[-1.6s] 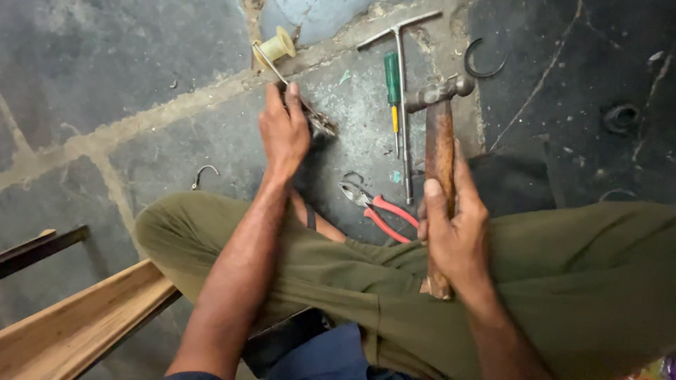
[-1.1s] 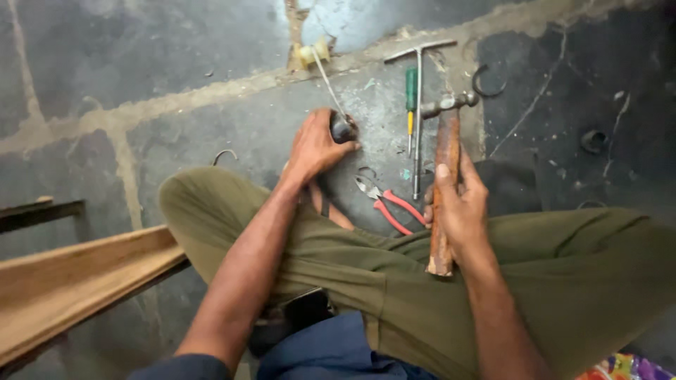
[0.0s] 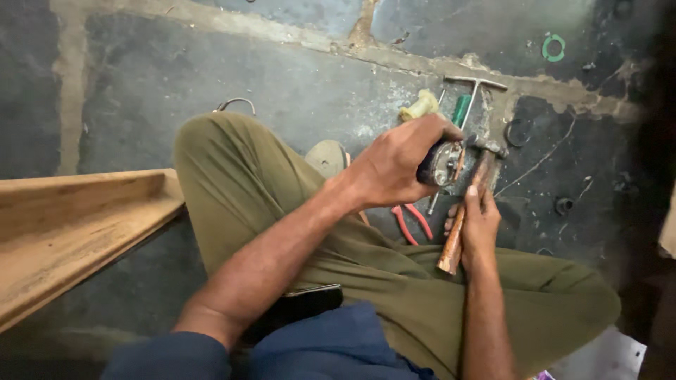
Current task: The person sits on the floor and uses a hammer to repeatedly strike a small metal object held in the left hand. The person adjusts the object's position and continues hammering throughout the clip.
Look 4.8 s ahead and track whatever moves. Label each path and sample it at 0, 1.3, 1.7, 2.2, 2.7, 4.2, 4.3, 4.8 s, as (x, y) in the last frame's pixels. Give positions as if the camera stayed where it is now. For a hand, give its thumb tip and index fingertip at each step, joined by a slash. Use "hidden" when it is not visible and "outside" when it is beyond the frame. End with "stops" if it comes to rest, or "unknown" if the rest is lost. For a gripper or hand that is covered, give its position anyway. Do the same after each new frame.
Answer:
wooden-handled ball-peen hammer: (472, 195) (450, 167) (425, 164) (450, 157) (475, 162) (545, 199) (416, 188) (442, 171)
small dark metal cylinder with copper terminals: (440, 163) (383, 116) (379, 114) (381, 112) (377, 111) (384, 126) (384, 126) (387, 121)
pale yellow plastic spool: (420, 106) (401, 71) stops
left hand: (452, 182)/(457, 133) (382, 90)/(373, 96) (378, 85)/(372, 91) (377, 79)/(374, 70) (371, 76)/(366, 78) (379, 105)/(371, 105) (375, 102)/(366, 104) (379, 95)/(369, 100)
right hand: (471, 188)/(467, 183) (427, 179)/(471, 152) (411, 170)/(451, 138) (430, 175)/(480, 148) (440, 178)/(502, 158) (500, 218)/(540, 207) (417, 189)/(444, 171) (423, 181)/(455, 146)

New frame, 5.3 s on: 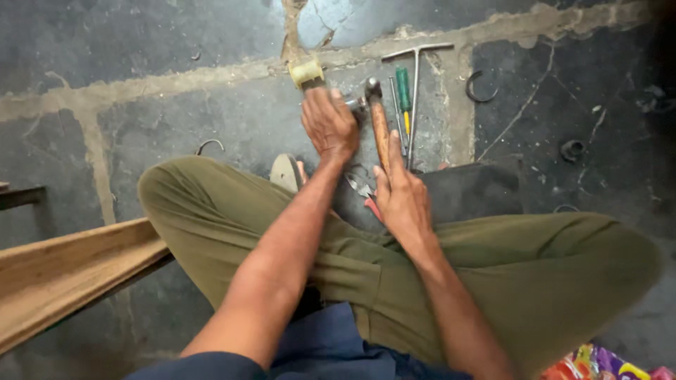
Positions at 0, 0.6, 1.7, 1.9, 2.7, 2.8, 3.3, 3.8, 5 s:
wooden-handled ball-peen hammer: (384, 148) (422, 129) (478, 126) (385, 139) (380, 144) (392, 136) (417, 117) (425, 114) (436, 129)
small dark metal cylinder with copper terminals: (354, 110) (356, 107) (355, 105) (353, 104) (353, 99) (352, 103) (346, 102) (343, 102) (333, 106)
left hand: (335, 88)/(329, 95) (340, 88)/(334, 91) (337, 85)/(331, 88) (340, 84)/(331, 83) (339, 80)/(332, 81) (339, 79)/(333, 80) (328, 80)/(323, 83) (328, 78)/(323, 82) (351, 117)/(326, 84)
right hand: (377, 171)/(399, 131) (400, 159)/(442, 119) (411, 170)/(462, 143) (377, 162)/(404, 117) (374, 163)/(398, 115) (382, 159)/(412, 115) (399, 152)/(441, 106) (396, 156)/(425, 121) (419, 132)/(441, 109)

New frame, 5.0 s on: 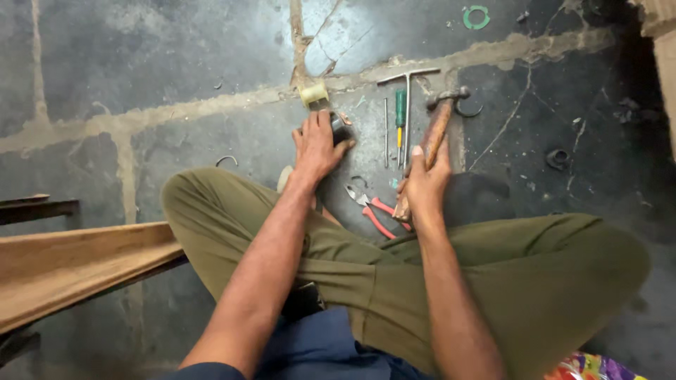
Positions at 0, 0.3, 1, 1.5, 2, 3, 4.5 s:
wooden-handled ball-peen hammer: (431, 148) (420, 148) (379, 161) (387, 154) (404, 146) (414, 135) (419, 116)
small dark metal cylinder with copper terminals: (338, 130) (338, 145) (345, 131) (354, 133) (353, 131) (356, 133) (344, 126)
left hand: (354, 139)/(331, 111) (346, 162)/(333, 131) (352, 148)/(340, 117) (357, 146)/(347, 118) (351, 141)/(344, 115) (364, 149)/(344, 121) (346, 147)/(330, 116)
right hand: (415, 150)/(435, 130) (403, 151)/(424, 130) (371, 181)/(390, 145) (377, 176)/(399, 136) (391, 173)/(419, 136) (400, 174)/(434, 137) (395, 170)/(434, 136)

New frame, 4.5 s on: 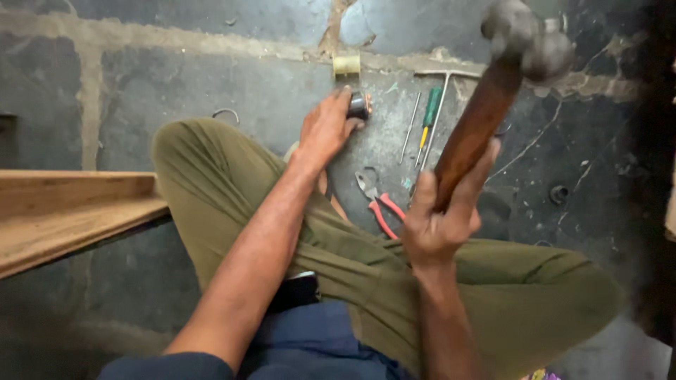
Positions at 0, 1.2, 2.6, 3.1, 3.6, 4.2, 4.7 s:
wooden-handled ball-peen hammer: (475, 129) (412, 143) (395, 144) (520, 145) (474, 144) (420, 148) (424, 155)
small dark metal cylinder with copper terminals: (357, 106) (357, 100) (355, 103) (374, 107) (382, 99) (379, 114) (373, 107)
left hand: (354, 129)/(345, 91) (353, 121)/(347, 85) (351, 119)/(344, 80) (370, 124)/(370, 87) (377, 84)/(367, 82) (371, 91)/(365, 90) (362, 78)/(359, 81)
right hand: (429, 176)/(488, 155) (393, 162)/(429, 127) (378, 167)/(408, 131) (459, 185)/(533, 160) (433, 183)/(481, 161) (398, 178)/(430, 152) (404, 175)/(444, 145)

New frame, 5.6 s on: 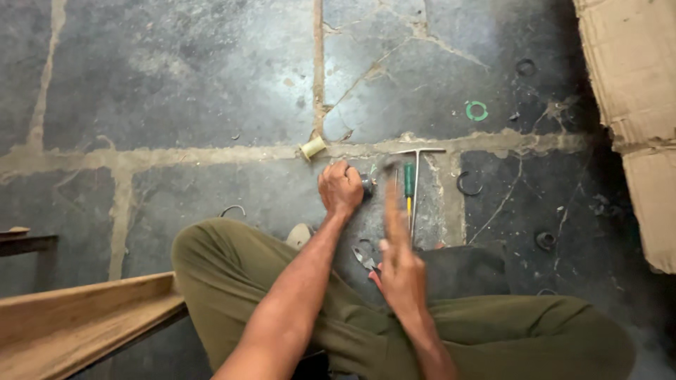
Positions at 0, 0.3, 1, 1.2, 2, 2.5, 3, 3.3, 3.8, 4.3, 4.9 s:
wooden-handled ball-peen hammer: (395, 224) (471, 213) (393, 224) (416, 215) (385, 223) (384, 225) (387, 227) (489, 206) (485, 206) (429, 205) (420, 215)
small dark metal cylinder with copper terminals: (364, 185) (365, 186) (361, 187) (361, 189) (359, 184) (360, 184) (361, 183) (359, 183) (353, 179) (351, 180) (352, 187)
left hand: (349, 169)/(349, 173) (349, 170)/(349, 173) (347, 172)/(346, 174) (346, 172)/(346, 174) (343, 166)/(343, 168) (344, 165)/(345, 169) (343, 163)/(343, 164) (340, 163)/(341, 166) (335, 159)/(334, 160) (333, 159)/(334, 162) (338, 161)/(340, 171)
right hand: (381, 242)/(403, 212) (439, 250)/(480, 224) (385, 239)/(411, 210) (404, 239)/(431, 212) (374, 248)/(396, 215) (373, 248)/(394, 216) (379, 247)/(400, 216) (437, 254)/(488, 231) (432, 250)/(482, 223) (411, 230)/(445, 204) (399, 239)/(433, 216)

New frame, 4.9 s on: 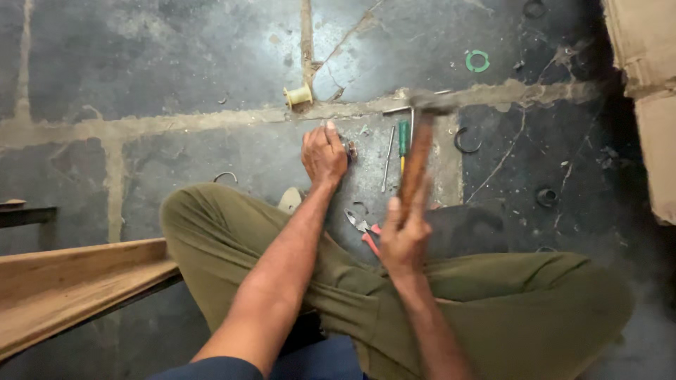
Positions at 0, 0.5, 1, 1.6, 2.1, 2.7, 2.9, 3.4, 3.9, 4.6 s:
wooden-handled ball-peen hammer: (414, 174) (489, 170) (447, 166) (436, 170) (437, 175) (428, 177) (431, 180) (406, 184) (420, 183) (388, 187)
small dark metal cylinder with copper terminals: (346, 151) (347, 153) (340, 148) (346, 185) (351, 171) (357, 160) (357, 163) (355, 159) (355, 171) (357, 158)
left hand: (330, 123)/(333, 135) (331, 123)/(334, 134) (350, 133)/(334, 134) (357, 204)/(341, 167) (365, 190)/(350, 155) (370, 154)/(356, 152) (355, 140)/(356, 152) (366, 146)/(345, 142) (366, 181)/(342, 154) (361, 172)/(353, 139)
right hand: (393, 201)/(428, 175) (425, 212)/(485, 188) (430, 180)/(463, 154) (416, 198)/(448, 170) (422, 206)/(451, 182) (412, 189)/(414, 193) (413, 191)/(417, 194) (392, 195)/(396, 193) (406, 191)/(410, 191) (380, 201)/(405, 170)

